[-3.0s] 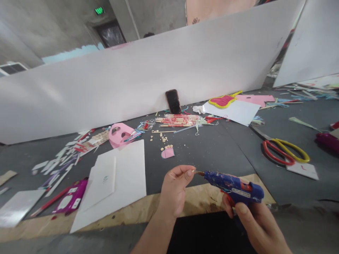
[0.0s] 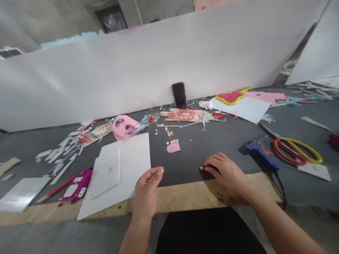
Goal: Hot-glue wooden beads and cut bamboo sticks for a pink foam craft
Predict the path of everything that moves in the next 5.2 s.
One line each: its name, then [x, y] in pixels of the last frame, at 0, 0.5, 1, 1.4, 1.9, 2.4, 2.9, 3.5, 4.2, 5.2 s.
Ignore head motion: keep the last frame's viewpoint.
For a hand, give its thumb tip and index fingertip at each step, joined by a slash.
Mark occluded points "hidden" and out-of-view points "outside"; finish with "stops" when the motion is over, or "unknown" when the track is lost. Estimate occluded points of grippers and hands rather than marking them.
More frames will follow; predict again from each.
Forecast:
small wooden bead: [163, 170] [171, 173] [181, 175] [182, 176] [194, 178] [198, 180] [200, 183] hidden hidden hidden
flower-shaped wooden bead cluster: [202, 168] [201, 168] [202, 169] [203, 168] [201, 176] [200, 180] [201, 182] [202, 183] [203, 183] [210, 168]
left hand: [161, 170]/[161, 168] [169, 173]/[169, 171] [180, 174]/[180, 173] [181, 175]/[181, 174] [193, 176]/[194, 176] [199, 180]/[198, 177] [202, 181]/[199, 177] [203, 182]/[200, 184] [206, 183]/[202, 185] [182, 169]/[181, 164]
right hand: [207, 166]/[204, 167] [201, 170]/[199, 166] [202, 171]/[203, 169] [205, 168]/[200, 167] [205, 179]/[201, 175] [204, 183]/[201, 180] [206, 184]/[201, 182] [207, 184]/[202, 183] [208, 184]/[204, 182] [213, 167]/[209, 161]

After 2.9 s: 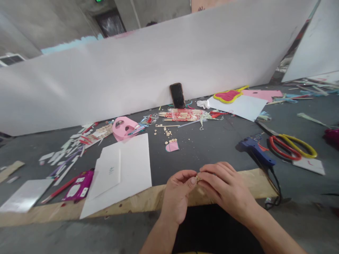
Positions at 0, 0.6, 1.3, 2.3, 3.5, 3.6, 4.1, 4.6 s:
blue hot glue gun: [256, 150] [256, 150] [256, 150] [256, 150] [256, 150] [256, 150] [253, 148] [253, 144]
flower-shaped wooden bead cluster: [198, 179] [199, 179] [200, 179] [209, 165] stops
left hand: [198, 177]/[195, 174] [199, 178]/[197, 180] [202, 178]/[199, 181] [180, 167]/[179, 162] [239, 157]/[240, 160] [241, 153]/[241, 156] [203, 153]/[200, 154] [200, 153]/[196, 154]
right hand: [202, 180]/[198, 178] [203, 180]/[199, 178] [204, 179]/[200, 177] [210, 164]/[207, 159] [235, 172]/[230, 163] [236, 171]/[235, 157] [254, 155]/[252, 149] [252, 149]/[251, 139]

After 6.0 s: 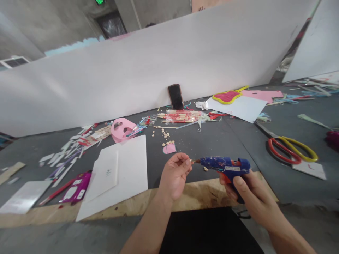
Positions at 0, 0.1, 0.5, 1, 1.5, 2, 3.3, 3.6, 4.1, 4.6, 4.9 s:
blue hot glue gun: [225, 166] [225, 166] [226, 166] [226, 166] [231, 164] [234, 148] [234, 153] stops
small wooden bead: [191, 162] [191, 162] [192, 162] [192, 162] [187, 161] [179, 167] [191, 178] [187, 176] [184, 174] stops
flower-shaped wooden bead cluster: [206, 169] [206, 169] [206, 169] [206, 169] [206, 169] [206, 169] [198, 176] [200, 172] stops
left hand: [191, 160]/[187, 158] [192, 160]/[187, 158] [192, 160]/[188, 158] [191, 160]/[187, 159] [188, 159]/[183, 158] [178, 165]/[174, 165] [192, 175]/[187, 175] [187, 174]/[183, 174] [184, 172]/[181, 172] stops
right hand: [234, 175]/[224, 175] [234, 176]/[224, 175] [234, 175]/[225, 176] [233, 176]/[224, 177] [237, 173]/[228, 172] [235, 150]/[237, 139] [201, 178]/[198, 174] [202, 174]/[199, 173] [201, 175]/[206, 170] [202, 173]/[202, 167] [202, 171]/[203, 169]

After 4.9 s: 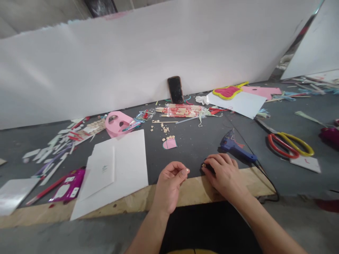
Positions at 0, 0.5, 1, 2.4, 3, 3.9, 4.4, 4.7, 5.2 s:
small wooden bead: [189, 171] [189, 171] [192, 172] [196, 178] hidden hidden hidden hidden hidden
flower-shaped wooden bead cluster: [203, 165] [205, 165] [203, 168] [199, 179] [199, 179] [200, 182] stops
left hand: [189, 169]/[185, 169] [190, 168]/[186, 169] [194, 170]/[189, 171] [199, 176]/[194, 172] [199, 175]/[193, 170] [199, 178]/[195, 172] [197, 177]/[194, 172] [201, 180]/[194, 171] [199, 179]/[195, 172]
right hand: [204, 166]/[206, 164] [207, 166]/[204, 160] [205, 169]/[201, 165] [202, 178]/[197, 174] [203, 179]/[197, 175] [205, 183]/[198, 178] [204, 182]/[198, 178] [203, 183]/[197, 176] [205, 184]/[198, 181]

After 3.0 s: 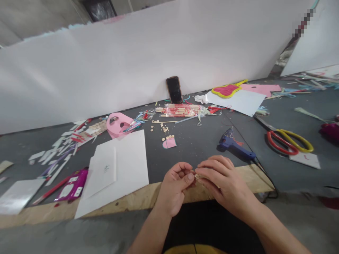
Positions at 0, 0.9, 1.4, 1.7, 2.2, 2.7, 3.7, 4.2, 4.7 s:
flower-shaped wooden bead cluster: [197, 176] [198, 179] [198, 178] [198, 179] [199, 180] [200, 183] stops
left hand: [196, 172]/[191, 168] [197, 175]/[193, 170] [195, 174]/[192, 170] [198, 177]/[193, 169] [197, 176]/[193, 170] [200, 179]/[194, 170] stops
right hand: [201, 176]/[195, 173] [202, 180]/[196, 176] [202, 179]/[196, 175] [201, 180]/[195, 173] [203, 181]/[196, 178] [204, 182]/[197, 180] [204, 184]/[198, 180] [203, 186]/[199, 179] [204, 188]/[199, 181]

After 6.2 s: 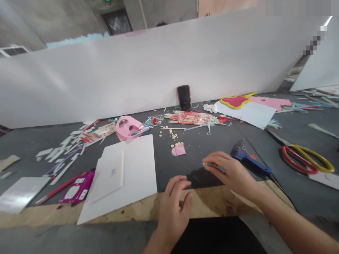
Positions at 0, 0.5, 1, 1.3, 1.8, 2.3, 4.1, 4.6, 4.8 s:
flower-shaped wooden bead cluster: [205, 164] [189, 143] [189, 145] [191, 145] [191, 147] [193, 152] [193, 152] [198, 159] [200, 157]
left hand: [189, 193]/[191, 184] [185, 194]/[191, 193] [186, 195]/[190, 194] [185, 195]/[189, 195] [184, 193]/[188, 194] [184, 193]/[189, 193] [175, 150]/[181, 144] [186, 148]/[186, 142] [191, 150]/[191, 145]
right hand: [208, 165]/[203, 163] [183, 143]/[183, 144] [181, 145]/[180, 145] [183, 145]/[184, 144] [185, 146]/[184, 145] [199, 137]/[198, 141] [283, 186]/[277, 173] [199, 159]/[198, 159] [201, 155]/[199, 155]

